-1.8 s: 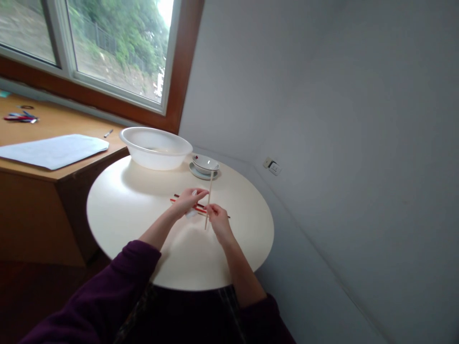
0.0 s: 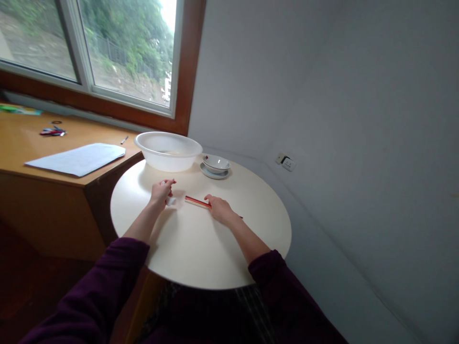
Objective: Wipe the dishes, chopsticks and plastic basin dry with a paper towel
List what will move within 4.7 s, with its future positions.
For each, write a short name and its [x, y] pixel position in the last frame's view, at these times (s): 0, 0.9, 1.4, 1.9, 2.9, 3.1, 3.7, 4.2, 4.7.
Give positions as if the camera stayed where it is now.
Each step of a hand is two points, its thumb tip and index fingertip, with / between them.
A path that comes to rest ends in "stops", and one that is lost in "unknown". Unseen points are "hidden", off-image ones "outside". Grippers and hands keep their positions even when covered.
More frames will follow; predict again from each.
bunch of coloured chopsticks: [211, 206] [250, 199] [246, 192] stops
white paper towel: [171, 201] [180, 202] [187, 197] [191, 195] [257, 210] [260, 213] [268, 208] stops
left hand: [175, 180]/[175, 183] [188, 185]/[185, 187] [187, 187]/[188, 187] [186, 188]/[190, 188] [200, 190]/[198, 197] [199, 191]/[196, 198] [193, 203]/[195, 202] [189, 220]/[198, 204] [190, 218]/[199, 203]
right hand: [212, 208]/[203, 203] [254, 200]/[246, 198] [247, 191]/[238, 188] [192, 197]/[186, 193] [257, 216]/[253, 206] [257, 220]/[255, 207] [234, 212]/[230, 196] unknown

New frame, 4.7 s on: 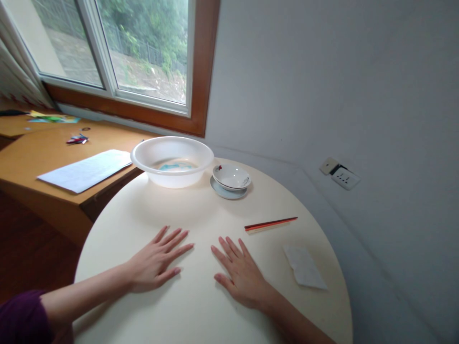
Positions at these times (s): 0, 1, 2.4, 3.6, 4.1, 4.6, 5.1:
left hand: [179, 270]/[195, 245] [178, 269]/[195, 246] [210, 203]/[196, 206] stops

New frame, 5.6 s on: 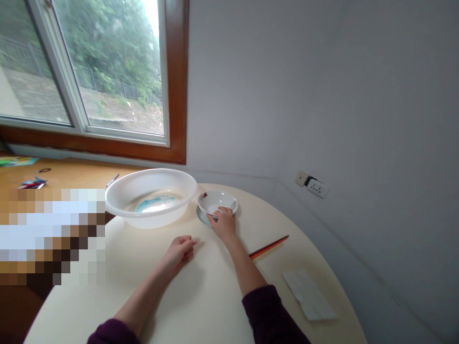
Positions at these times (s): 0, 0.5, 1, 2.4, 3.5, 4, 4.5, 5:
stacked white bowls with red motif: [217, 203] [217, 202] [218, 203] [218, 203] [242, 190] [258, 199] [257, 205] [258, 206]
right hand: [209, 215]/[212, 215] [211, 217]/[212, 216] [213, 218]/[213, 216] [215, 219]/[214, 219] [236, 205]/[234, 204] [251, 210]/[252, 209] [251, 216]/[252, 213] [252, 218]/[252, 216]

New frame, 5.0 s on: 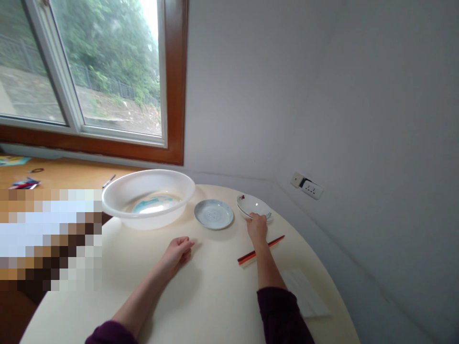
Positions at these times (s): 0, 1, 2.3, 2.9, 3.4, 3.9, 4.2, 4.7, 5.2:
bunch of coloured chopsticks: [262, 249] [262, 249] [260, 252] [221, 264] [226, 252] [200, 228] [203, 230] [201, 230] [196, 225]
left hand: [197, 241]/[182, 248] [197, 241]/[181, 248] [197, 241]/[183, 248] [206, 264]/[208, 262] [209, 263]/[208, 260] [202, 249]/[207, 241] [208, 256]/[206, 259] [206, 257]/[205, 259] [209, 251]/[209, 249]
right hand: [249, 218]/[249, 216] [249, 221]/[249, 219] [269, 255]/[259, 248] [221, 262]/[217, 259] [217, 254]/[215, 255] [196, 243]/[209, 228] [187, 220]/[200, 235] [182, 227]/[195, 244] [190, 239]/[190, 245]

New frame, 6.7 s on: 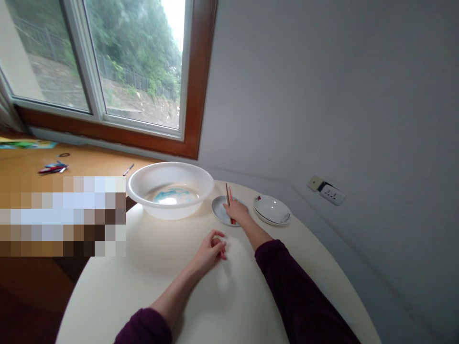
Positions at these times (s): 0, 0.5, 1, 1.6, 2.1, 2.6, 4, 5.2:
white paper towel: [331, 308] [331, 308] [309, 308] [293, 195] [234, 256] [213, 278] stops
left hand: [228, 243]/[225, 239] [227, 243]/[224, 239] [215, 245]/[217, 247] [187, 237]/[189, 235] [175, 230]/[179, 230] [171, 230]/[172, 231] [158, 236]/[160, 236] unknown
right hand: [224, 204]/[232, 203] [269, 222]/[271, 227] [307, 309]/[301, 294] [285, 193]/[279, 187] [213, 183]/[211, 177] [225, 249]/[228, 253] [226, 250]/[236, 256] [236, 245]/[235, 248]

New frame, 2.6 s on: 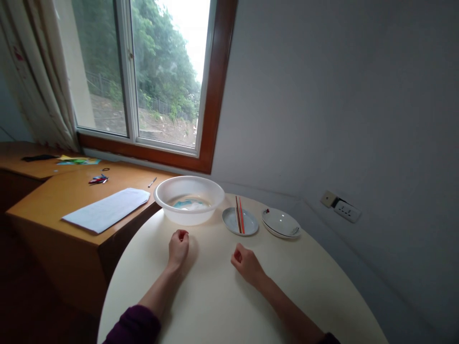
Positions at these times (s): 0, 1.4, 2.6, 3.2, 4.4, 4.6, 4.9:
white plastic basin: [189, 199] [189, 199] [189, 199] [187, 200] [234, 244] stops
left hand: [187, 233]/[188, 235] [177, 238]/[178, 238] unknown
right hand: [234, 255]/[236, 259] [235, 257]/[245, 263] [244, 252]/[243, 255] [251, 261]/[253, 265] [294, 287]/[291, 286] [295, 289]/[292, 286] [293, 291]/[294, 289]

